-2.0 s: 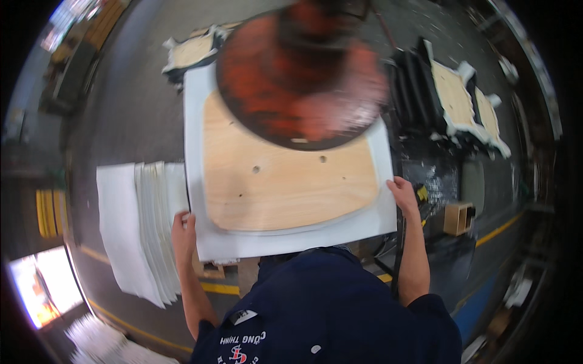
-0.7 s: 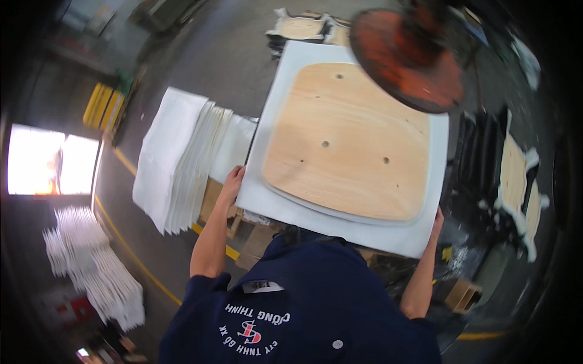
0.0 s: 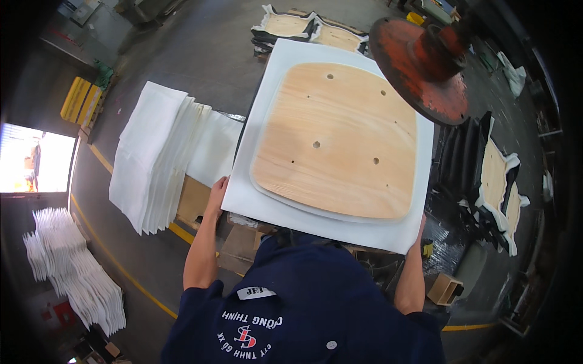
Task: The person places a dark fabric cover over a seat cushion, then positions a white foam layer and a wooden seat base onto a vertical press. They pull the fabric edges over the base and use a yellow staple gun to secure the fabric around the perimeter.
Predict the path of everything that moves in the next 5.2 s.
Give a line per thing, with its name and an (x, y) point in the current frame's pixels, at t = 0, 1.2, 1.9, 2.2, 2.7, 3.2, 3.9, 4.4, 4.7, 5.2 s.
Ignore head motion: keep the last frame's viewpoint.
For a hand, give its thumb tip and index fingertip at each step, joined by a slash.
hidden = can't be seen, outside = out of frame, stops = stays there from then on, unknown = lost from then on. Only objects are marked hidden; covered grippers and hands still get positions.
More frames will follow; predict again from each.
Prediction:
left hand: (228, 176)/(234, 184) (258, 139)/(251, 138) (252, 119)/(248, 126) (257, 123)/(256, 127) (255, 125)/(253, 128) (231, 177)/(231, 174) (249, 171)/(243, 164) (227, 167)/(220, 154) (212, 153)/(211, 146) (259, 116)/(251, 113)
right hand: (414, 208)/(409, 204) (419, 176)/(420, 174) (434, 177)/(431, 178) (425, 178)/(423, 182) (416, 179)/(415, 185) (401, 224)/(401, 226) (400, 228)/(402, 219) (395, 243)/(396, 230) (408, 239)/(412, 233) (419, 183)/(426, 182)

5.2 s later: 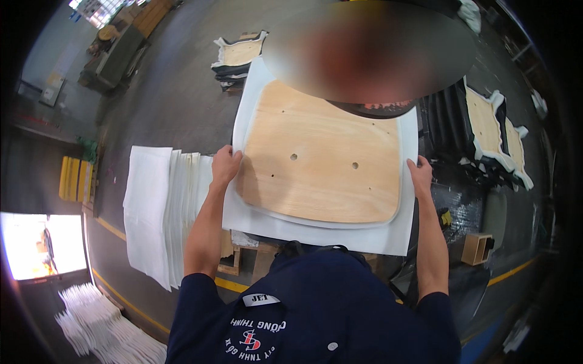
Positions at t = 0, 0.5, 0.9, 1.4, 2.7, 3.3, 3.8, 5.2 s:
left hand: (239, 153)/(232, 153) (235, 139)/(224, 128) (262, 126)/(250, 115) (266, 117)/(255, 107) (258, 129)/(248, 117) (259, 123)/(248, 114) (259, 123)/(249, 113) (263, 134)/(257, 119)
right hand: (410, 159)/(417, 156) (411, 148)/(424, 140) (398, 144)/(407, 137) (399, 138)/(410, 133) (391, 132)/(400, 125) (391, 130)/(400, 122) unknown

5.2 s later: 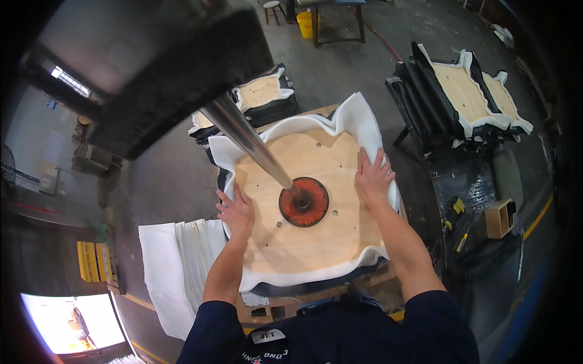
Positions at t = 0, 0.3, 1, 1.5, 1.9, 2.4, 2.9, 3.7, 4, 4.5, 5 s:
wooden seat base with white foam and dark fabric cover: (303, 202) (306, 201) (300, 204) (295, 217) (307, 202) (303, 205) (296, 211) (299, 210) (294, 213) stops
right hand: (363, 169)/(365, 150) (364, 170)/(367, 151) (386, 235)/(391, 216) (388, 259)/(387, 244) (290, 311)/(288, 305) (270, 294)/(267, 297) (277, 293)/(271, 299) (265, 310)/(274, 316) (256, 269)/(277, 272) (261, 275)/(274, 281) (297, 311)/(294, 319)

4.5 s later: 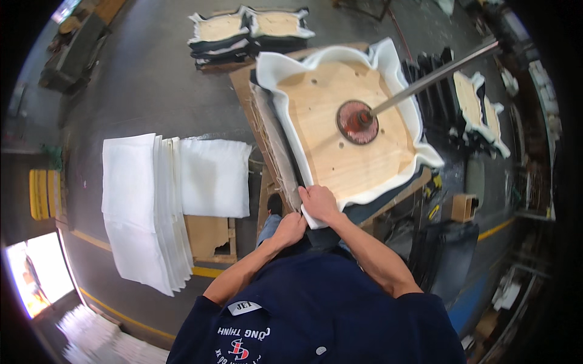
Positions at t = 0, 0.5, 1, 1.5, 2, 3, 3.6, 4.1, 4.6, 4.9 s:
left hand: (306, 217)/(300, 228) (312, 232)/(311, 235) (301, 220)/(302, 235) (245, 215)/(251, 225) (380, 222)/(380, 228) (373, 225)/(372, 227) (377, 225)/(365, 234) (374, 227)/(361, 238) (357, 214)/(353, 229) (360, 215)/(354, 233)
right hand: (299, 191)/(307, 200) (333, 234)/(324, 245) (314, 225)/(306, 240) (424, 208)/(421, 206) (388, 214)/(383, 222) (376, 219)/(377, 233) (382, 192)/(382, 214) (387, 222)/(385, 230) (371, 228)/(365, 239) (372, 223)/(370, 236)

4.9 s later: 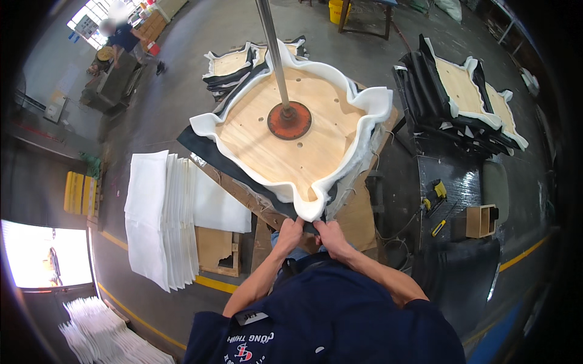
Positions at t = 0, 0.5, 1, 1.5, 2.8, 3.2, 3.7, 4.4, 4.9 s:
left hand: (304, 215)/(301, 235) (251, 219)/(253, 231) (291, 226)/(297, 235) (325, 212)/(333, 216) (313, 230)/(315, 224) (308, 222)/(313, 224) (299, 212)/(302, 213) (300, 224)/(304, 226) (297, 222)/(302, 221)
right hand: (314, 223)/(313, 238) (371, 189)/(366, 196) (381, 171)/(375, 172) (350, 205)/(344, 204) (319, 217)/(327, 238) (328, 207)/(321, 221) (320, 198)/(324, 215) (304, 226)/(302, 221) (302, 223)/(308, 236)

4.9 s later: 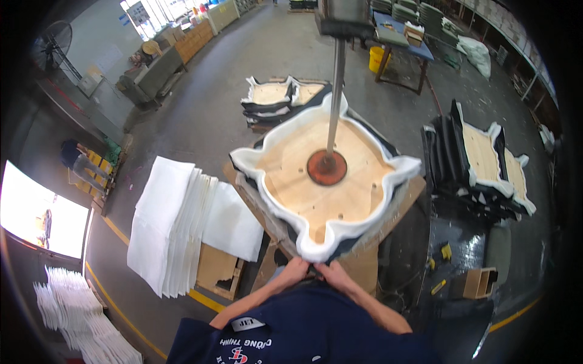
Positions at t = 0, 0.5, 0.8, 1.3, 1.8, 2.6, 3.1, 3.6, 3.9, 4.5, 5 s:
left hand: (309, 261)/(313, 261) (281, 271)/(283, 263) (249, 240)/(250, 246) (255, 242)/(260, 249) (342, 266)/(347, 276) (340, 258)/(349, 267) (335, 251)/(338, 268) (339, 265)/(338, 262) (337, 258)/(337, 257) (333, 256)/(334, 266) (334, 263)/(331, 272)
right hand: (315, 263)/(317, 276) (331, 252)/(327, 259) (401, 239)/(396, 241) (385, 246)/(381, 248) (362, 253)/(354, 263) (353, 258)/(350, 270) (345, 259)/(347, 268) (346, 254)/(343, 266) (347, 253)/(348, 261) (337, 267)/(337, 278) (350, 259)/(356, 271)

